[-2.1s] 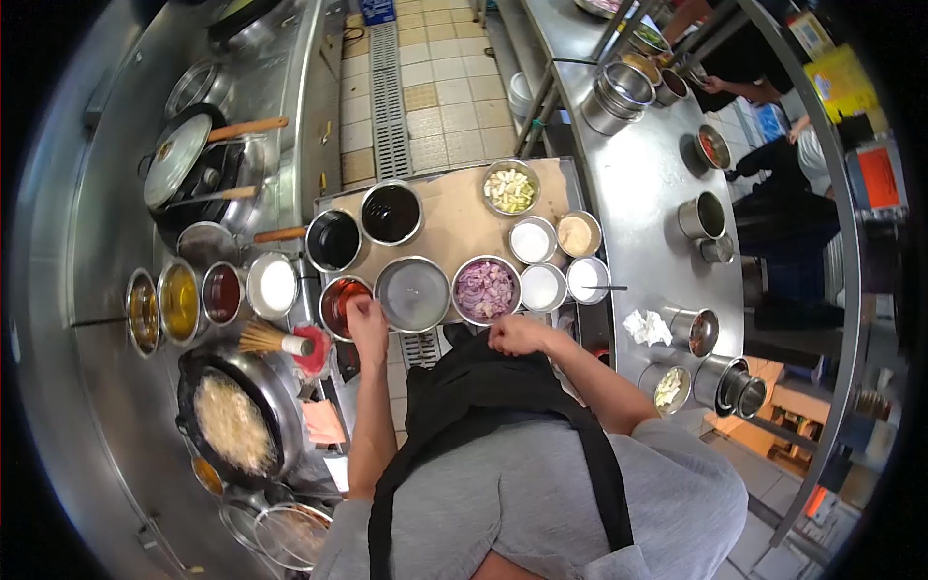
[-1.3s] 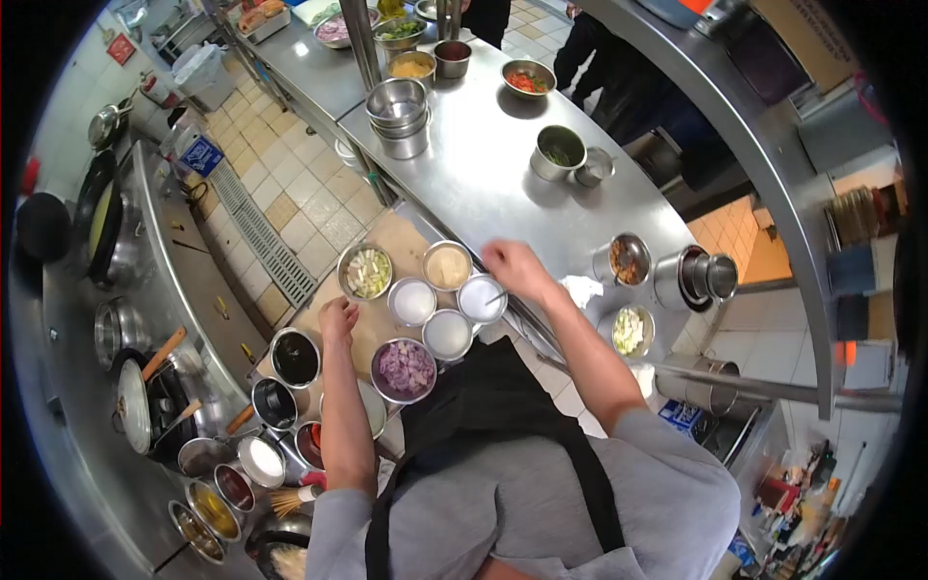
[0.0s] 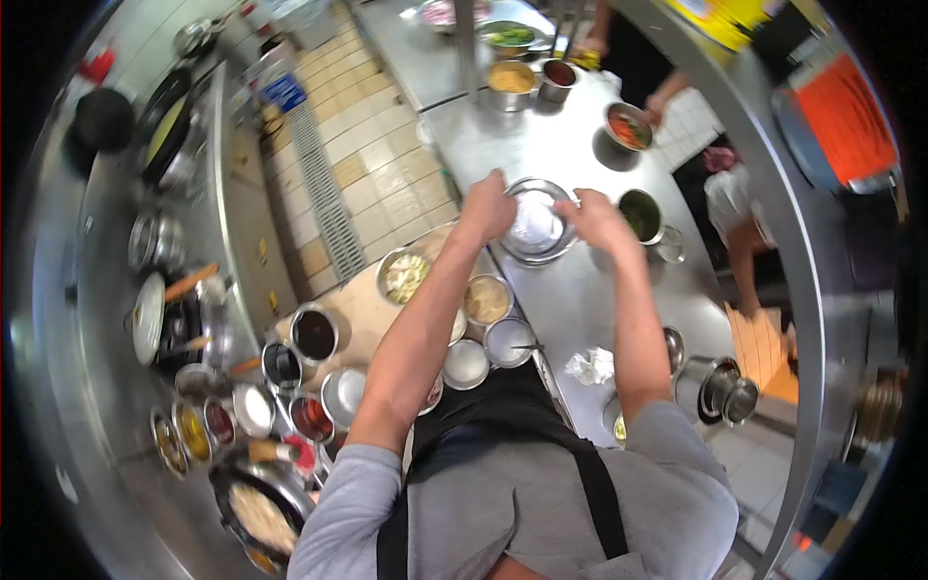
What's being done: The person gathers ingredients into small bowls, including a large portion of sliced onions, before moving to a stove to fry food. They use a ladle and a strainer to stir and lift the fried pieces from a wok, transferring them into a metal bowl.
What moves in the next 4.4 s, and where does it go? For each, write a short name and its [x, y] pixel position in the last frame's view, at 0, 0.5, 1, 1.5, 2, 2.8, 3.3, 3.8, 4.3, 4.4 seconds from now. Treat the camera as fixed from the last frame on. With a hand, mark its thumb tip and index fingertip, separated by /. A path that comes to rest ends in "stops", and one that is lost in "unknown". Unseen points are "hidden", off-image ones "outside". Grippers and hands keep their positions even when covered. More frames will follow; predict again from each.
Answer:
large steel pot of red onion: [432, 394] [432, 394] [432, 394] [432, 394] [432, 394] [432, 394] [412, 385] [404, 313] [408, 251] [412, 247]
small steel container for onions: hidden hidden hidden [592, 302] [621, 321] [536, 235] stops
small empty steel container: [534, 217] [339, 293] [352, 294] stops
stack of steel containers: [535, 229] [535, 229] [535, 229] [591, 307] [617, 340] [602, 320] stops
left hand: [503, 197]/[500, 187] [318, 282]/[322, 265] [339, 275]/[330, 258] [571, 290]/[567, 279] [603, 293]/[600, 287] [393, 323]/[391, 317] [389, 367]/[393, 357] [370, 321]/[368, 313] [386, 275]/[378, 271] [391, 271]/[381, 266]
right hand: [565, 203]/[572, 200] [566, 80]/[559, 42] [531, 98]/[532, 83] [628, 298]/[623, 288] [655, 325]/[652, 322] [639, 267]/[641, 248] [591, 200]/[591, 182] [523, 52]/[515, 28] [487, 40]/[476, 29] [481, 34]/[474, 25]

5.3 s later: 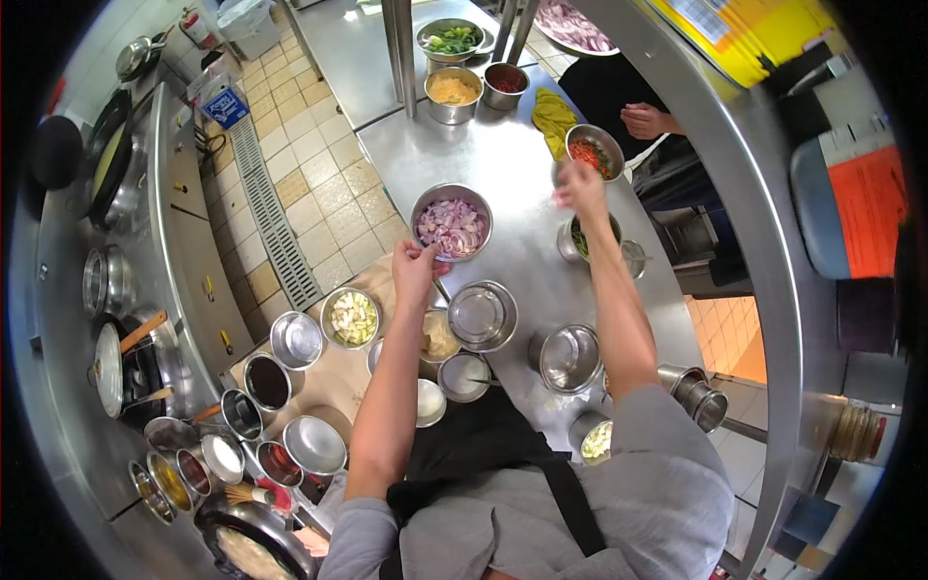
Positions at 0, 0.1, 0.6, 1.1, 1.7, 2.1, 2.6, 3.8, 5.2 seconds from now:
large steel pot of red onion: [451, 223] [452, 226] [455, 229] [455, 229] [455, 229] [455, 229] [455, 229] [455, 229] [560, 231]
steel colander of sliced onions: [577, 25] [577, 25] [549, 133] [381, 281] [396, 351] [416, 351] [426, 351] [399, 352] [433, 197]
small steel container for onions: [481, 316] [481, 316] [481, 316] [482, 321] [514, 303] stops
left hand: [434, 243]/[421, 247] [431, 247]/[421, 254] [427, 219]/[422, 213] [349, 317]/[344, 295] [371, 357]/[376, 339] [390, 354]/[393, 335] [396, 353]/[408, 339] [369, 378]/[379, 363] [410, 222]/[419, 230]
right hand: [566, 160]/[563, 166] [604, 129]/[585, 139] [569, 168]/[562, 163] [505, 284]/[509, 255] [446, 372]/[420, 295] [432, 349]/[423, 295] [455, 329]/[436, 296] [514, 272]/[501, 256] [574, 261]/[584, 240]

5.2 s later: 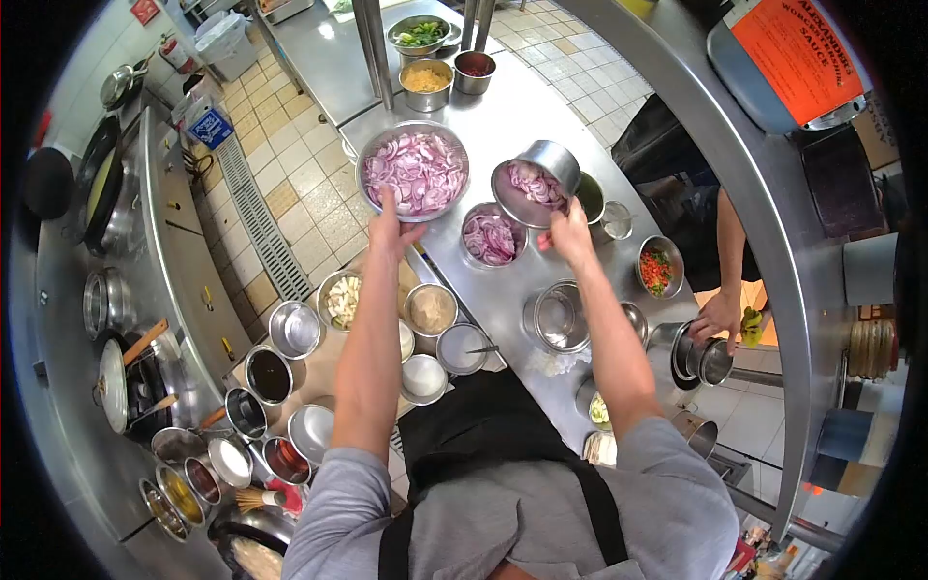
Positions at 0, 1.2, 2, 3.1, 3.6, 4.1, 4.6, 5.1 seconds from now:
large steel pot of red onion: [535, 184] [509, 193] [518, 194] [553, 195] [500, 243] stops
steel colander of sliced onions: [413, 171] [413, 171] [413, 171] [413, 171] [413, 171] [413, 171] [410, 173] [411, 193]
small steel container for onions: [493, 235] [493, 235] [493, 235] [475, 264] [348, 406] [387, 400] stops
left hand: [394, 195]/[403, 204] [442, 183]/[471, 181] [458, 177]/[480, 176] [446, 274]/[438, 272] [326, 408]/[325, 405] [344, 322]/[340, 317] [394, 207]/[396, 197] [378, 239]/[382, 220]
right hand: [554, 213]/[562, 194] [533, 229]/[557, 192] [534, 241]/[569, 201] [557, 227]/[556, 227] [530, 259]/[531, 264] [531, 247]/[543, 254] [402, 204]/[396, 165] [427, 182]/[415, 168]

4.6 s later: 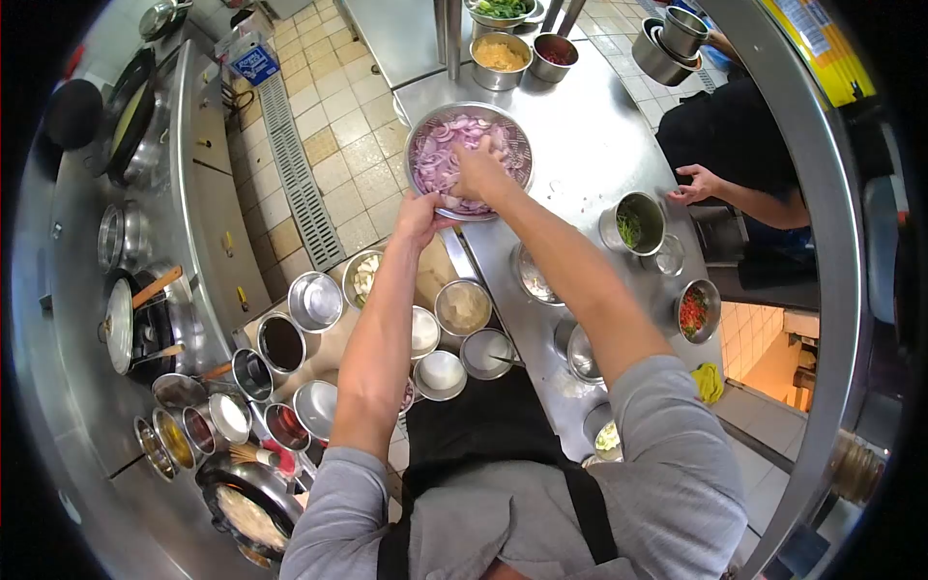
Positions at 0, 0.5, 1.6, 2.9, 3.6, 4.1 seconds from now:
steel colander of sliced onions: [468, 161] [470, 193] [500, 208] [454, 194] [500, 212] [483, 197]
left hand: [445, 198]/[449, 185] [425, 242]/[432, 218] [454, 257]/[458, 232] [427, 244]/[426, 218] [459, 265]/[460, 235] [453, 251]/[447, 216]
right hand: [454, 193]/[454, 148] [493, 189]/[481, 169] [482, 218]/[486, 150] [548, 276]/[546, 251] [489, 240]/[490, 192] [575, 272]/[571, 238]

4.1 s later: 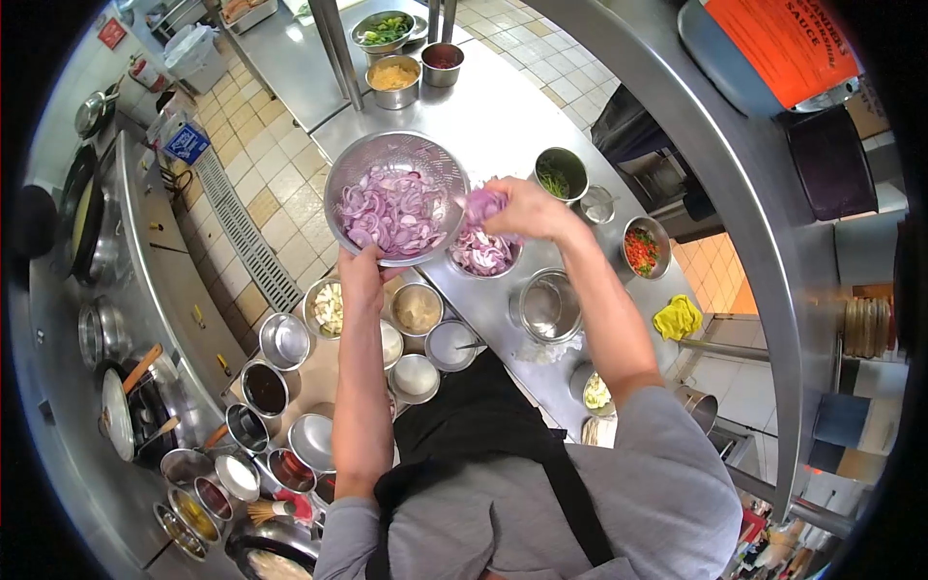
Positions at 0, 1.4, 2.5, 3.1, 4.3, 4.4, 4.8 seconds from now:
large steel pot of red onion: [484, 245] [484, 245] [484, 245] [484, 245] [387, 295] [392, 326] [411, 505]
steel colander of sliced onions: [397, 199] [454, 203] [388, 198] [411, 178] [437, 136] stops
left hand: [380, 251]/[370, 224] [414, 255]/[417, 230] [378, 245]/[371, 227] [399, 217]/[389, 196] [376, 312]/[371, 310] [382, 345]/[377, 340] [412, 509]/[410, 512]
right hand: [487, 233]/[477, 206] [430, 217]/[426, 195] [491, 234]/[486, 223] [515, 193]/[513, 191] [495, 237]/[495, 235] [448, 296]/[434, 290] [362, 390]/[358, 381]

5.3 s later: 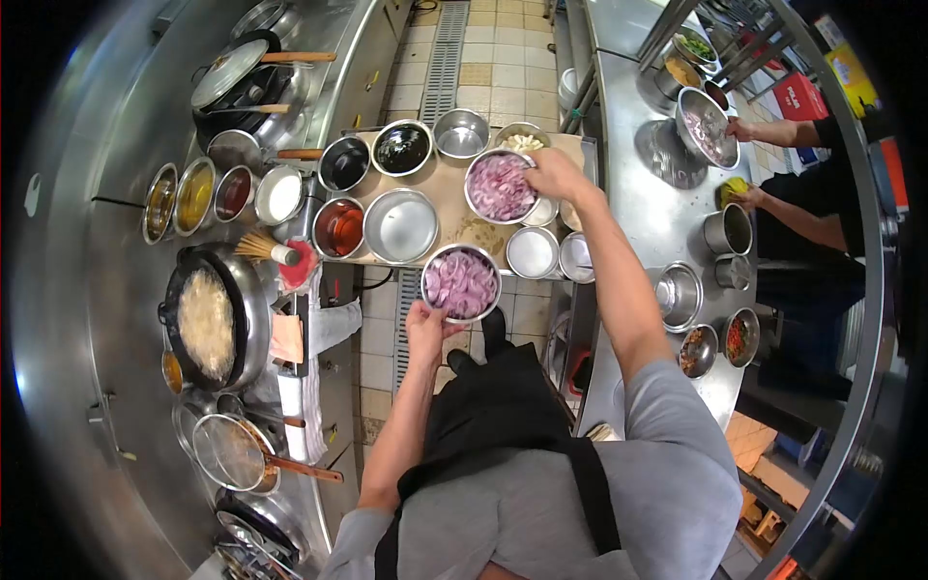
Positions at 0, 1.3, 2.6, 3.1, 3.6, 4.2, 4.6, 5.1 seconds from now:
large steel pot of red onion: [461, 283] [499, 270] hidden hidden hidden hidden hidden hidden
small steel container for onions: [502, 186] [542, 466] outside outside outside outside outside outside
steel container of chopped scallions: hidden [642, 415] outside outside outside outside stops
left hand: [443, 308]/[436, 311] [625, 401]/[622, 396] outside outside outside outside stops
right hand: [529, 173]/[529, 169] [566, 504]/[565, 500] outside outside outside outside stops

